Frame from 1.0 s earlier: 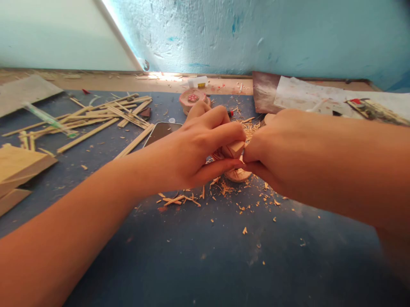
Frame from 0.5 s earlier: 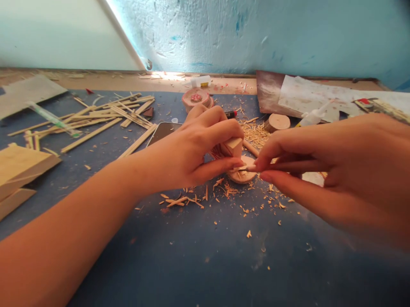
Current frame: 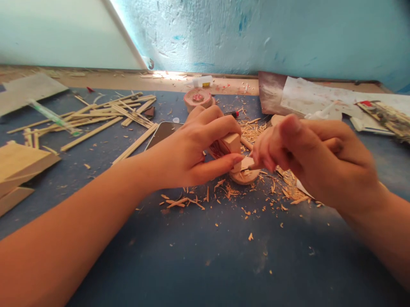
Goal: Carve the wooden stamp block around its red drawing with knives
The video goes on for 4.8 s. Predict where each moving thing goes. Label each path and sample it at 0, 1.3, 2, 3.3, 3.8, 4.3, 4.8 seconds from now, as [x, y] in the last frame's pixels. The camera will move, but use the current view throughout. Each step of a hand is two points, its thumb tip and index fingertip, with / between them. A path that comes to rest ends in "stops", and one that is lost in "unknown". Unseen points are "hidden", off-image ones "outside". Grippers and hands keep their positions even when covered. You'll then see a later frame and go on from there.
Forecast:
wooden stamp block with red drawing: [229, 145] [232, 142] [244, 156] [238, 150] [242, 156] [238, 149] [238, 151]
slim carving knife: [251, 166] [246, 163] [248, 168] [242, 164] [245, 167] [244, 165] [250, 162]
left hand: [238, 158]/[237, 150] [242, 151]/[238, 146] [244, 134]/[241, 151] [244, 130]/[233, 149] [241, 133]/[234, 149] [232, 130]/[232, 146] [238, 129]/[232, 158]

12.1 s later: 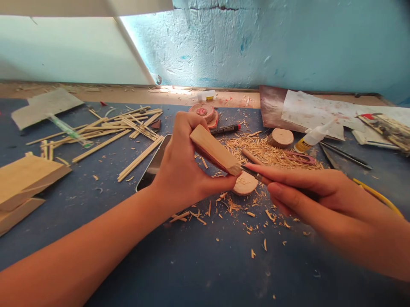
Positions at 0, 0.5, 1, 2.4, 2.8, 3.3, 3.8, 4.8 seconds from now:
wooden stamp block with red drawing: [215, 151] [231, 171] [206, 142] [210, 148] [208, 147] [233, 170] [212, 150] [215, 153]
slim carving knife: [261, 178] [258, 187] [267, 177] [265, 179] [263, 180] [275, 176] [266, 180] [265, 182]
left hand: [233, 171]/[211, 136] [238, 186]/[226, 149] [239, 170]/[202, 125] [230, 169]/[211, 132] [228, 170]/[207, 132] [237, 192]/[231, 158] [230, 168]/[211, 134] [237, 173]/[209, 137]
right hand: [263, 186]/[241, 171] [262, 197]/[235, 169] [272, 186]/[244, 161] [267, 188]/[243, 176] [263, 186]/[240, 170] [274, 184]/[246, 163] [272, 186]/[247, 181] [275, 189]/[246, 172]

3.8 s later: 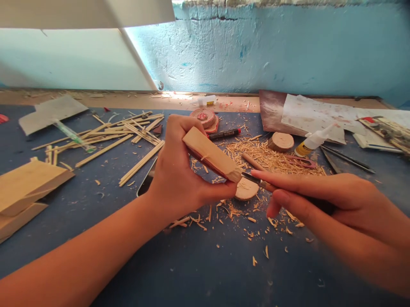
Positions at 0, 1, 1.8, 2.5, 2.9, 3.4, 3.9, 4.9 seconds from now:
slim carving knife: [266, 185] [265, 187] [261, 185] [248, 176] [261, 183] [264, 182] [262, 186] [262, 188]
left hand: [231, 173]/[210, 140] [237, 178]/[209, 143] [231, 179]/[210, 141] [223, 173]/[215, 144] [222, 174]/[216, 141] [222, 171]/[205, 141] [225, 174]/[204, 144] [225, 175]/[205, 143]
right hand: [272, 192]/[248, 186] [275, 195]/[247, 177] [277, 195]/[246, 175] [282, 190]/[246, 180] [274, 192]/[246, 177] [278, 190]/[251, 177] [276, 193]/[248, 178] [262, 194]/[242, 180]

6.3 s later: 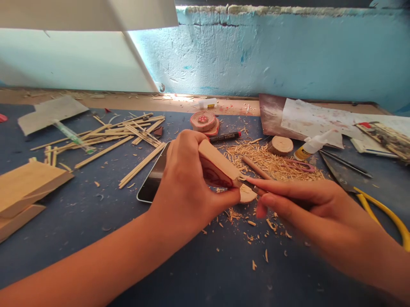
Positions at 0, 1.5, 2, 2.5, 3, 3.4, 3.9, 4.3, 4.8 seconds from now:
wooden stamp block with red drawing: [219, 165] [227, 176] [224, 170] [217, 160] [218, 162] [216, 162] [216, 163] [217, 164] [220, 166]
slim carving knife: [259, 191] [245, 192] [263, 197] [267, 186] [267, 189] [264, 192] [263, 192] [260, 192] [245, 196]
left hand: [226, 181]/[212, 149] [217, 185]/[225, 169] [222, 182]/[221, 152] [227, 178]/[209, 146] [230, 180]/[210, 149] [236, 182]/[209, 148] [232, 182]/[209, 149] [233, 182]/[210, 151] [229, 182]/[213, 150]
right hand: [259, 198]/[240, 188] [280, 203]/[248, 198] [261, 202]/[239, 191] [270, 190]/[250, 179] [270, 195]/[248, 186] [267, 197]/[248, 185] [263, 200]/[248, 187] [262, 199]/[246, 187] [263, 207]/[241, 197]

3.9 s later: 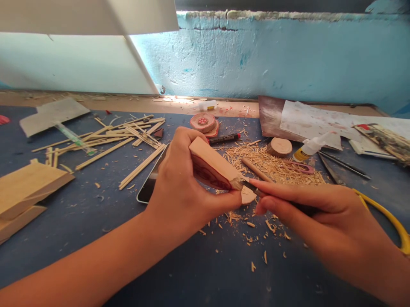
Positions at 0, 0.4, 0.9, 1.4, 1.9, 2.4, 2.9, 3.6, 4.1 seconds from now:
wooden stamp block with red drawing: [215, 165] [216, 166] [219, 167] [218, 165] [221, 170] [213, 159] [216, 163] [217, 166] [219, 169]
slim carving knife: [261, 194] [259, 194] [244, 198] [262, 191] [272, 188] [271, 184] [262, 191] [260, 194] [251, 187]
left hand: [231, 184]/[208, 151] [232, 183]/[209, 152] [228, 183]/[212, 152] [229, 182]/[210, 151] [235, 192]/[215, 154] [228, 176]/[206, 144] [226, 181]/[207, 149] [230, 186]/[208, 153] [233, 188]/[211, 155]
right hand: [262, 202]/[247, 188] [260, 201]/[245, 188] [262, 208]/[240, 199] [266, 197]/[245, 186] [275, 190]/[256, 175] [273, 190]/[255, 179] [267, 198]/[246, 186] [263, 200]/[246, 187] [277, 211]/[248, 193]

